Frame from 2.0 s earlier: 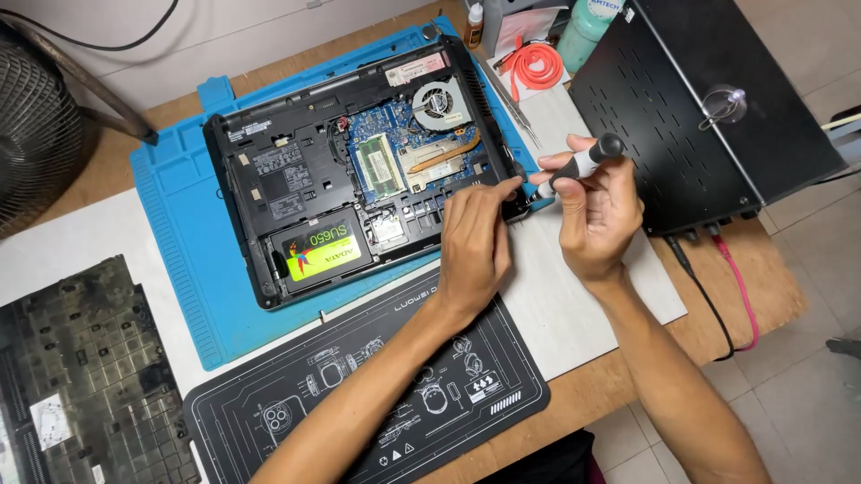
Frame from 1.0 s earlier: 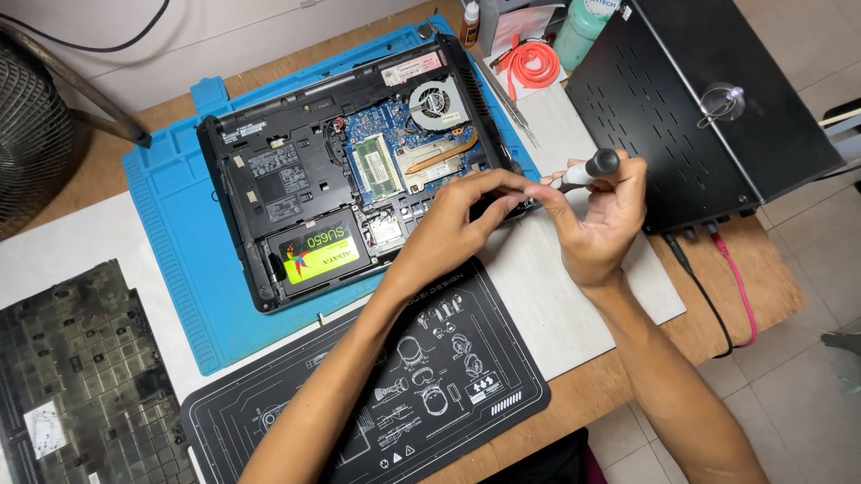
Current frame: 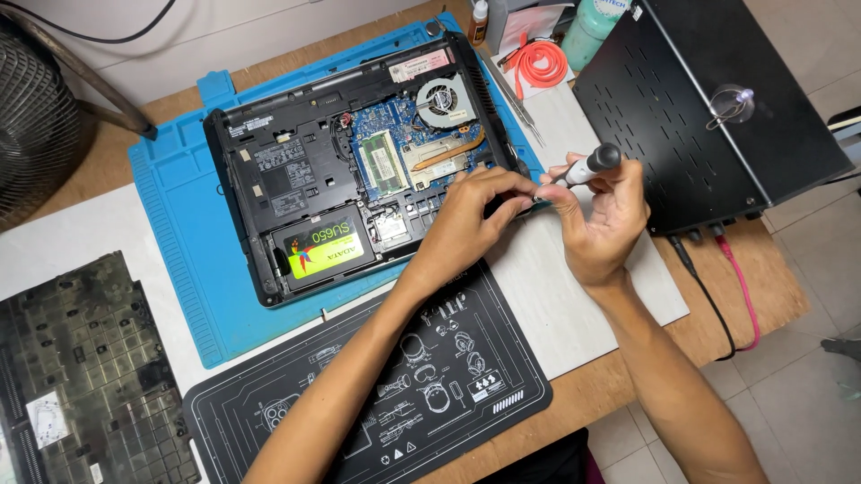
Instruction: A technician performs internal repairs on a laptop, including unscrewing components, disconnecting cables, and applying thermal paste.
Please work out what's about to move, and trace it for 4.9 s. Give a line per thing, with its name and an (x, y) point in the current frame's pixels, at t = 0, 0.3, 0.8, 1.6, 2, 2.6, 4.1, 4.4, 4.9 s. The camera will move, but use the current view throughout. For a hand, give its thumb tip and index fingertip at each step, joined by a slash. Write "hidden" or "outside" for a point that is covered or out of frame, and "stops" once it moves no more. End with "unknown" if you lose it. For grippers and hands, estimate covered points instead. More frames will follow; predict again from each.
black and white precision screwdriver: (576, 173) (567, 175) (566, 166) (558, 167) (567, 166) (559, 160) (577, 156) (556, 157) (551, 153)
left hand: (532, 202)/(541, 195) (546, 211)/(555, 194) (557, 212)/(542, 188) (556, 215)/(538, 187) (551, 206)/(536, 191) (543, 206)/(529, 193) (472, 128)/(479, 120) (231, 84)/(259, 85) (210, 130)/(217, 141)
right hand: (541, 180)/(579, 169) (540, 183)/(572, 174) (545, 178)/(557, 149) (541, 185)/(552, 161) (539, 184)/(551, 146) (534, 187)/(550, 147) (570, 160)/(588, 131) (556, 162)/(567, 144) (551, 158)/(562, 141)

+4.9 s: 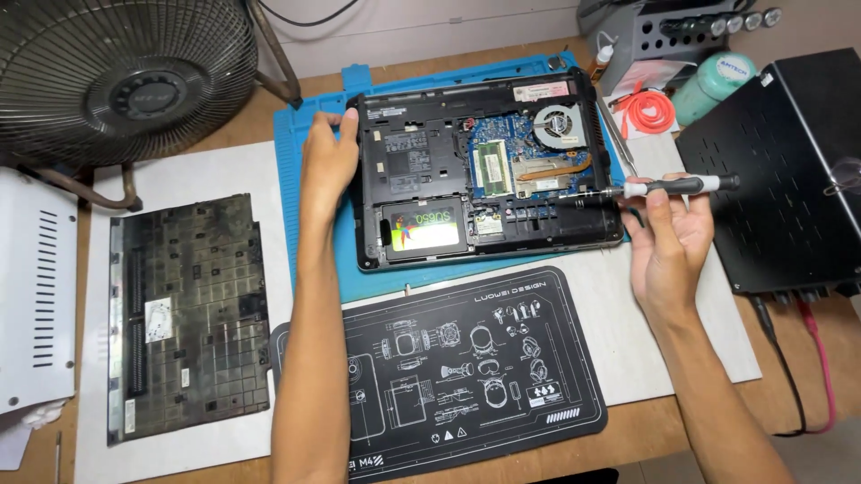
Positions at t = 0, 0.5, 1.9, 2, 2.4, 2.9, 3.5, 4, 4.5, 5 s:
black laptop with exposed internals: (482, 169) (486, 177) (476, 206) (478, 208) (474, 214) (467, 218) (476, 217) stops
black and white precision screwdriver: (654, 190) (656, 188) (654, 183) (652, 181) (648, 151) (592, 85) (586, 85) (602, 93) (604, 95) (618, 93)
left hand: (349, 110)/(345, 122) (369, 107)/(360, 135) (371, 182)/(350, 159) (372, 184)/(344, 152) (359, 210)/(302, 208) (354, 243)/(305, 268) (371, 241)/(327, 269) (358, 248)/(341, 260) (351, 272)/(324, 259) (383, 283)/(338, 249)
right hand: (654, 194)/(666, 181) (659, 190)/(671, 179) (660, 183)/(665, 168) (664, 181)/(661, 164) (657, 144)/(654, 134) (598, 77)/(595, 69) (591, 76)/(591, 66) (608, 84)/(611, 77) (618, 77)/(620, 73) (632, 80)/(633, 71)

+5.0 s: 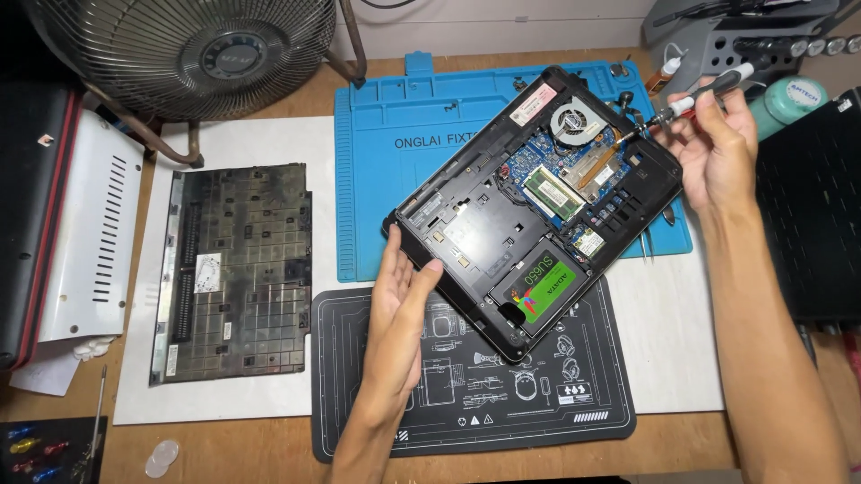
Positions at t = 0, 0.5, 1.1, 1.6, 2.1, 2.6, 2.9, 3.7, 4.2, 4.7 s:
black and white precision screwdriver: (683, 106) (649, 92) (474, 112) (471, 116) (476, 117) (471, 120) (449, 134) (397, 177) (399, 170) (394, 165)
left hand: (439, 263)/(390, 227) (406, 193)/(412, 177) (426, 185)/(432, 166) (420, 178)/(430, 164) (415, 165)/(424, 174) (411, 167)/(414, 176) (399, 182)/(402, 185) (387, 210)/(399, 181) (400, 216)/(404, 178) (409, 194)/(411, 187)
right hand: (701, 94)/(702, 86) (656, 83)/(663, 71) (467, 115)/(485, 90) (465, 117)/(484, 97) (471, 120)/(490, 96) (461, 125)/(486, 97) (446, 144)/(450, 108) (397, 193)/(385, 152) (407, 183)/(409, 146) (407, 179)/(397, 139)

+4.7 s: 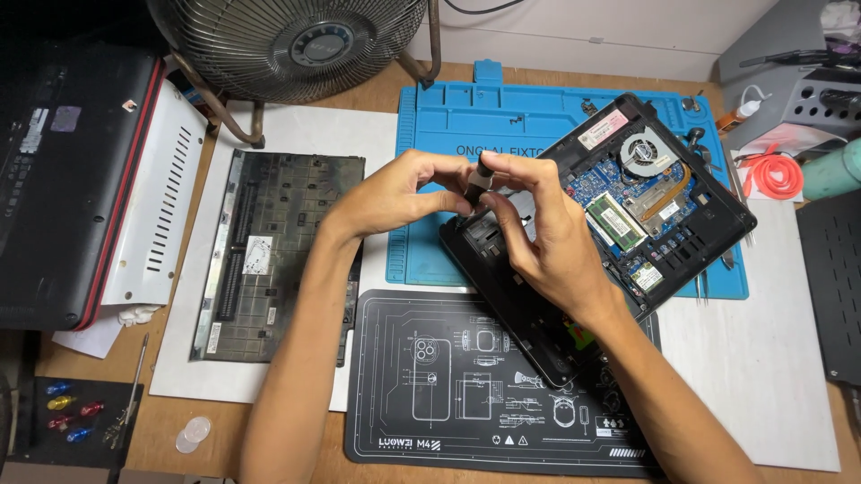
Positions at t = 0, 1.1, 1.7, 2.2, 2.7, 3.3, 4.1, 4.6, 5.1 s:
left hand: (484, 210)/(487, 203) (481, 195)/(485, 195) (488, 196)/(489, 197) (484, 196)/(488, 195) (483, 193)/(486, 196) (485, 197)/(495, 192) (483, 209)/(485, 184) (484, 198)/(484, 200) (479, 203)/(475, 194)

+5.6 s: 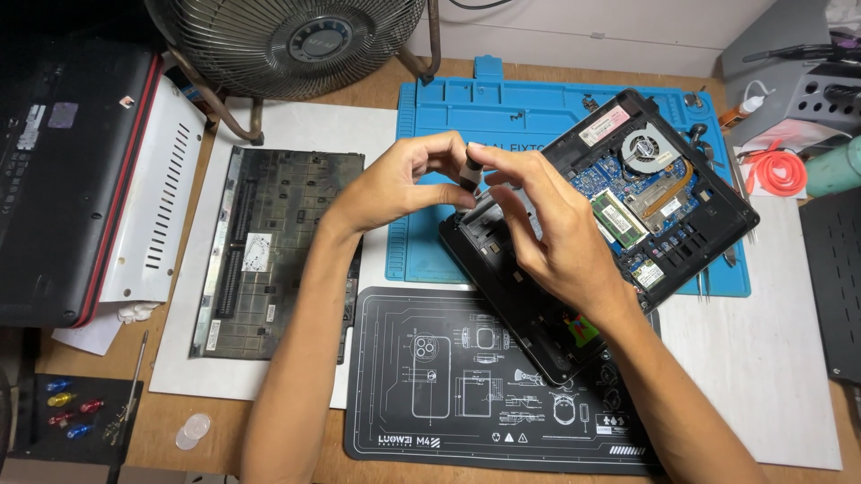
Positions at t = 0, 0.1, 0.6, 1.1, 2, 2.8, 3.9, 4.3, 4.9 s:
black and white precision screwdriver: (470, 175) (471, 174) (470, 174) (469, 176) (468, 173) (488, 182) (610, 209) (626, 238) (603, 272)
left hand: (480, 201)/(475, 182) (480, 196)/(479, 186) (478, 200)/(476, 185) (481, 209)/(478, 186) (477, 189)/(502, 169) (478, 208)/(474, 209) (580, 252)/(571, 243) (595, 279)/(591, 261) (580, 310)/(576, 296)
right hand: (497, 193)/(473, 151) (496, 191)/(475, 150) (497, 190)/(474, 147) (496, 191)/(473, 154) (495, 191)/(474, 146) (507, 189)/(505, 149) (595, 228)/(582, 212) (616, 264)/(614, 241) (603, 288)/(601, 274)

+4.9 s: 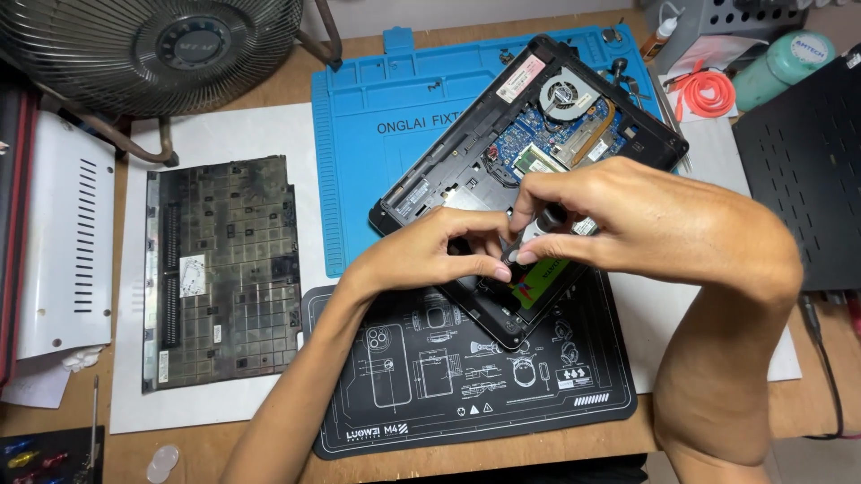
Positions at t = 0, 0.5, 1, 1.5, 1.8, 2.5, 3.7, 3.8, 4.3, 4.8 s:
black and white precision screwdriver: (529, 235) (522, 241) (518, 223) (601, 150) (698, 101) (650, 131) (681, 144) (654, 183) (645, 263) (636, 253)
left hand: (511, 278)/(508, 264) (502, 271)/(502, 262) (503, 249)/(499, 254) (481, 208)/(500, 211) (489, 214)/(507, 214) (508, 225)/(524, 227) (449, 166)/(459, 176) (444, 163)/(452, 167) (447, 134)/(454, 131) (461, 129)/(457, 149)
right hand: (528, 252)/(530, 237) (523, 266)/(517, 238) (514, 256)/(519, 226) (607, 165)/(620, 124) (711, 78)/(723, 74) (639, 146)/(660, 116) (684, 111)/(660, 79) (646, 153)/(619, 129) (608, 255)/(602, 263) (604, 244)/(599, 255)

